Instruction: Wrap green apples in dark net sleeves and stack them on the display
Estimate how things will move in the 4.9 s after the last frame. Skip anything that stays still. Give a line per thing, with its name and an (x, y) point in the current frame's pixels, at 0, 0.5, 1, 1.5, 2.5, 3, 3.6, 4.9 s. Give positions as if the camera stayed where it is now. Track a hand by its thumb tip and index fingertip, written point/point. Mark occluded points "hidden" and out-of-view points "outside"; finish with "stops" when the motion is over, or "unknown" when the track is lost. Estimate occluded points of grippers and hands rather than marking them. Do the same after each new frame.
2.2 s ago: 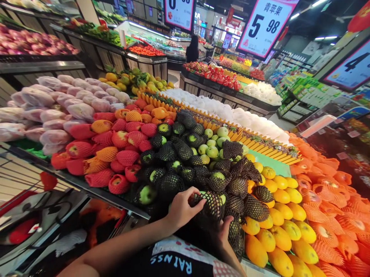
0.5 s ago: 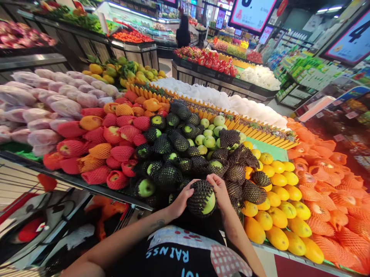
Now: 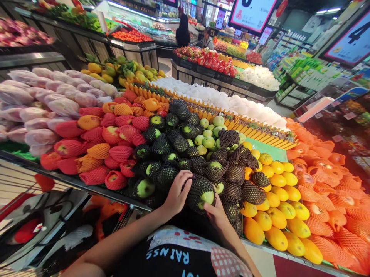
green apple: (202, 195) (215, 191) (213, 193) (201, 199) (210, 197) (213, 195) (210, 202) (166, 128)
dark net sleeve: (200, 193) (210, 191) (209, 186) (201, 193) (210, 188) (212, 187) (211, 194) (165, 129)
left hand: (192, 179)/(194, 181) (201, 184)/(197, 193) (203, 201)/(203, 189) (197, 223)/(205, 183) (195, 195)/(197, 184) (195, 196)/(199, 192) (206, 220)/(218, 198) (205, 148)/(209, 137)
right hand: (206, 204)/(204, 184) (223, 197)/(215, 186) (225, 199)/(215, 194) unknown

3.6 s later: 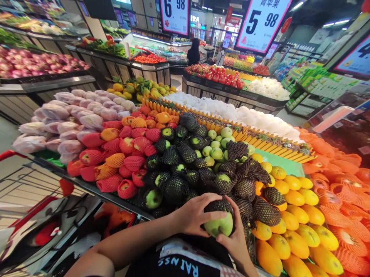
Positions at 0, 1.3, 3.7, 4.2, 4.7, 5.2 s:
green apple: (218, 219) (175, 139) stops
dark net sleeve: (219, 210) (174, 140) stops
green apple: hidden hidden (199, 234) (205, 238) (209, 240) (213, 222)
dark net sleeve: hidden (264, 207) (232, 232) (236, 229) (241, 225) (225, 251)
left hand: (214, 240)/(227, 216) (213, 159)/(217, 148) (192, 219)/(210, 239) (201, 230)/(216, 233) (209, 242)/(219, 237) (213, 231)/(215, 207)
right hand: (221, 234)/(229, 199) (273, 198)/(286, 196) (245, 228)/(254, 224) unknown

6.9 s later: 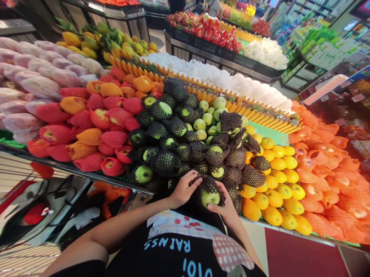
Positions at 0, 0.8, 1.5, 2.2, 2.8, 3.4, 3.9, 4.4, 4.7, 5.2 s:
green apple: (209, 195) (203, 186) (178, 95) (176, 102) stops
dark net sleeve: (208, 192) (203, 188) (178, 95) (176, 102) stops
dark net sleeve: (231, 121) (231, 121) (231, 121) (231, 121) (230, 113) (220, 195) (217, 196) (239, 182) (236, 185) (251, 184)
left hand: (203, 180)/(206, 181) (203, 203)/(204, 171) (180, 106)/(179, 87) (219, 118)/(221, 109) (227, 119)/(227, 113) (219, 204)/(224, 193) (218, 203)/(217, 188) (242, 166)/(232, 165) (234, 154)/(230, 154) (217, 130)/(231, 126)
right hand: (207, 206)/(213, 183) (205, 202)/(208, 184) (220, 182)/(217, 176) (225, 174)/(223, 170) (231, 180)/(228, 176) (227, 192)/(223, 174) (229, 196)/(229, 194) (257, 190)/(248, 180) (243, 191)/(239, 187) (266, 192)/(261, 187)

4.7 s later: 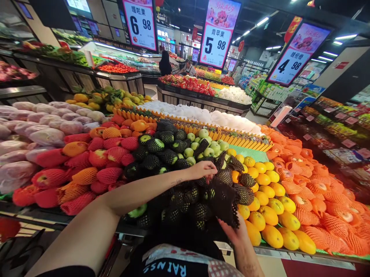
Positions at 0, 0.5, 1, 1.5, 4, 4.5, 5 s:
green apple: hidden hidden (204, 142) (201, 203) (195, 212) (199, 212) (199, 209)
dark net sleeve: (224, 202) (240, 200) (246, 196) (220, 229) (195, 211) (198, 212) (198, 211)
left hand: (216, 172)/(214, 173) (203, 155)/(214, 150) (205, 149)/(205, 136) (205, 218)/(204, 194) unknown
right hand: (229, 205)/(227, 202) (252, 204)/(248, 201) (264, 203)/(255, 196) (221, 209)/(216, 206) (208, 201)/(202, 192) (193, 226)/(196, 196) (191, 229)/(209, 190)

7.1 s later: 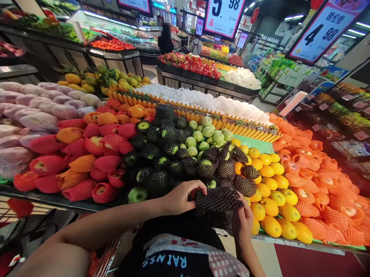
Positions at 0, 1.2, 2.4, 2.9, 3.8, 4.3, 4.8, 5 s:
green apple: (192, 152) (194, 151) (200, 191) (197, 203) (201, 191) (202, 187) (202, 194) (202, 193)
dark net sleeve: (218, 203) (232, 209) (200, 221) (202, 228) (212, 190) (203, 187) (206, 198) (205, 195)
left hand: (199, 203)/(205, 196) (206, 153)/(205, 150) (193, 180)/(208, 192) (197, 208)/(203, 208) (199, 190)/(204, 184) (191, 176)/(202, 180) (201, 186)/(203, 190) (199, 180)/(201, 185)
right hand: (239, 207)/(234, 196) (242, 208)/(245, 215) (202, 204)/(208, 201) (208, 199)/(212, 203) (210, 194)/(210, 198) (215, 197)/(213, 191) (209, 191)/(211, 185) (218, 192)/(206, 188)

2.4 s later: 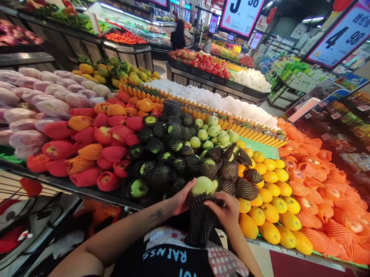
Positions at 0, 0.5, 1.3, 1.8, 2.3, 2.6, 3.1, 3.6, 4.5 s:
green apple: (203, 189) (200, 201) (204, 190) (205, 186) (205, 193) (205, 191) (205, 193) (202, 202) (203, 193)
dark net sleeve: (201, 219) (203, 226) (215, 190) (205, 187) (208, 198) (207, 195) (207, 196) (202, 204) (205, 195)
left hand: (196, 178)/(210, 192) (198, 206)/(204, 207) (201, 188)/(206, 183) (195, 174)/(205, 179) (204, 185)/(205, 188) (201, 179)/(203, 184) (203, 179)/(199, 184) (206, 182)/(200, 187) (199, 208)/(204, 181)
right hand: (204, 202)/(210, 200) (210, 199)/(214, 203) (212, 194)/(212, 197) (217, 197)/(215, 191) (211, 191)/(213, 185) (220, 193)/(208, 187) (221, 193)/(208, 189) (211, 202)/(204, 193) (214, 195)/(212, 188)

